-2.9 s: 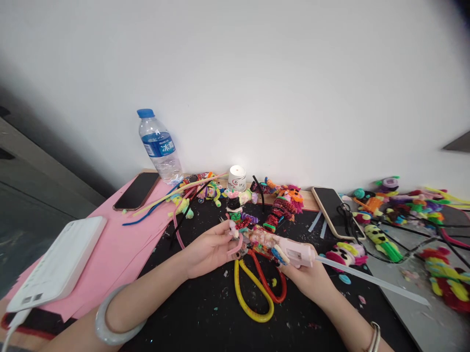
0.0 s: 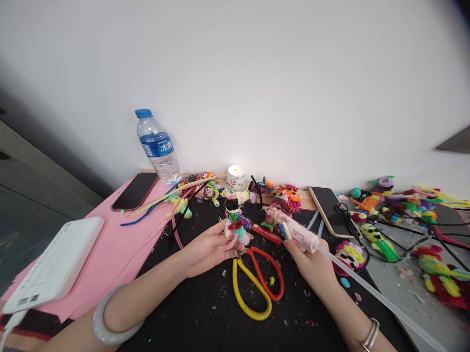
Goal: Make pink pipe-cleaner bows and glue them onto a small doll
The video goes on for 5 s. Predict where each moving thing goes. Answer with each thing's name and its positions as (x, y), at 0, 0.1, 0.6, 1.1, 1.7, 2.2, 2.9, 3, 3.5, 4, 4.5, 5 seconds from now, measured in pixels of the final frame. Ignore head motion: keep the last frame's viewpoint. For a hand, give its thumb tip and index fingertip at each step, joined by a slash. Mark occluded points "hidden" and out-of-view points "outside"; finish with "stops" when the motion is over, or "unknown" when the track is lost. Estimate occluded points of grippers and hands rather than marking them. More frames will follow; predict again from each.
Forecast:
small pipe-cleaner doll with pink trim: (236, 223) (236, 222) (233, 218) (239, 224) (250, 234) (251, 235) (252, 241) (253, 242) (252, 237) (248, 235) (252, 233) (253, 235)
pink hot glue gun: (295, 231) (301, 223) (306, 211) (307, 223) stops
left hand: (238, 236)/(241, 228) (237, 234)/(241, 228) (235, 230)/(237, 224) (239, 233)/(240, 228) (244, 242)/(248, 227) (244, 243)/(249, 228) (245, 250)/(252, 232) (246, 250)/(254, 235) (244, 247)/(255, 236) (250, 255)/(253, 238) (249, 250)/(241, 238) (248, 250)/(240, 235)
right hand: (285, 236)/(281, 232) (292, 230)/(289, 222) (308, 227)/(314, 212) (290, 239)/(287, 227) (265, 260)/(256, 261) (271, 252)/(271, 251) (267, 246)/(266, 254) (265, 247)/(264, 254) (266, 245)/(266, 252) (266, 248)/(264, 255) (268, 250)/(267, 258) (264, 252)/(262, 257)

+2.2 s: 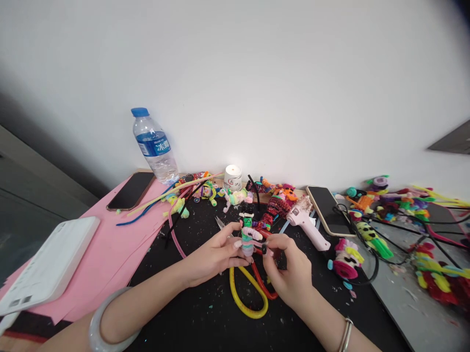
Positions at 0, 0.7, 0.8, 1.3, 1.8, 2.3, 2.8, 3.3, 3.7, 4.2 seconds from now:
left hand: (241, 242)/(246, 227) (242, 248)/(249, 231) (243, 249)/(251, 234) (241, 246)/(252, 235) (247, 253)/(250, 237) (246, 249)/(238, 237) (245, 249)/(237, 234) (245, 249)/(238, 234) (246, 253)/(238, 242) (246, 253)/(243, 246)
right hand: (268, 250)/(267, 249) (264, 245)/(263, 253) (262, 245)/(261, 253) (263, 244)/(263, 251) (262, 247)/(261, 254) (264, 249)/(264, 257) (261, 251)/(259, 256) (261, 251)/(260, 257) (260, 252)/(259, 261) (257, 254)/(259, 263)

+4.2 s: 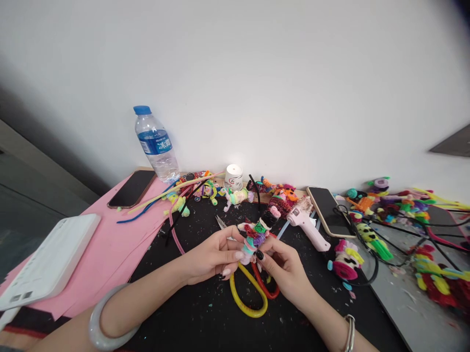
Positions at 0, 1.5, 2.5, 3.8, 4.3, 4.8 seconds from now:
small pipe-cleaner doll with pink trim: (254, 239) (251, 239) (254, 238) (238, 216) (238, 216) (236, 211)
pink hot glue gun: (304, 221) (304, 221) (304, 221) (301, 217) (307, 212) (303, 235)
left hand: (247, 252)/(243, 245) (250, 256)/(238, 245) (249, 255)/(241, 251) (238, 234)/(238, 228) (235, 231)/(236, 230) (235, 230)/(234, 229)
right hand: (258, 253)/(259, 262) (258, 253)/(256, 256) (258, 258)/(267, 267) (299, 228)/(308, 208) (304, 224)/(309, 216) (289, 241)/(285, 232)

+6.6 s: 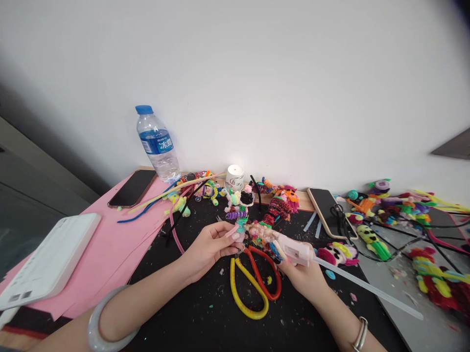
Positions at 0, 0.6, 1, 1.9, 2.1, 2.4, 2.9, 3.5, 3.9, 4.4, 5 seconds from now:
small pipe-cleaner doll with pink trim: (240, 215) (240, 218) (239, 215) (240, 213) (239, 212) (239, 211) (240, 212) (236, 210) (235, 209) (236, 212) (250, 230)
pink hot glue gun: (284, 245) (282, 248) (284, 245) (283, 243) (287, 241) (285, 243) (283, 244) (287, 238) (300, 213) (305, 217) (308, 223)
left hand: (238, 234)/(239, 234) (240, 235)/(238, 234) (239, 233)/(240, 232) (239, 232)/(241, 230) (237, 230)/(239, 226) (238, 230)/(239, 225) (238, 232)/(241, 225) (234, 228)/(236, 222) (233, 226)/(235, 221) (235, 229)/(230, 221) (247, 247)/(237, 236)
right hand: (275, 254)/(265, 245) (273, 255)/(269, 256) (276, 254)/(267, 249) (277, 251)/(272, 253) (278, 248)/(279, 257) (276, 251)/(276, 257) (277, 251)/(272, 252) (279, 243)/(276, 239) (299, 226)/(307, 211) (310, 228)/(316, 216) (255, 258)/(258, 260)

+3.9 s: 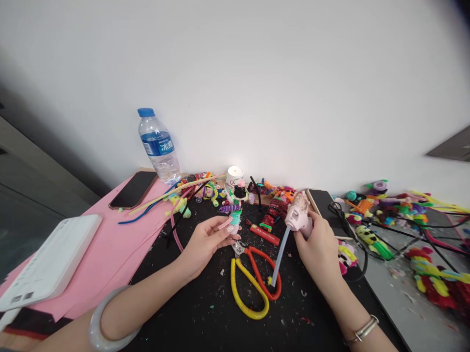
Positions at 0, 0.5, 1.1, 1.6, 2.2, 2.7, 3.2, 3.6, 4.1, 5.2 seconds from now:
small pipe-cleaner doll with pink trim: (236, 210) (237, 213) (251, 231) (252, 230) (253, 231) (254, 236) (255, 240) (256, 243) (257, 242) (250, 236)
pink hot glue gun: (300, 213) (304, 218) (308, 223) stops
left hand: (234, 226)/(236, 222) (236, 229)/(231, 222) (247, 247)/(237, 236) (248, 246)/(239, 232) (248, 247)/(243, 233) (248, 248)/(246, 239) (249, 251)/(243, 247) (248, 254)/(241, 250) (249, 256)/(244, 253) (253, 253)/(249, 247)
right hand: (299, 227)/(307, 212) (309, 229)/(316, 217) (256, 258)/(258, 260) (264, 251)/(261, 258) (265, 250)/(261, 255) (268, 249)/(265, 258) (269, 252)/(268, 264) (267, 252)/(268, 264) (267, 251)/(268, 263) (263, 254)/(258, 258)

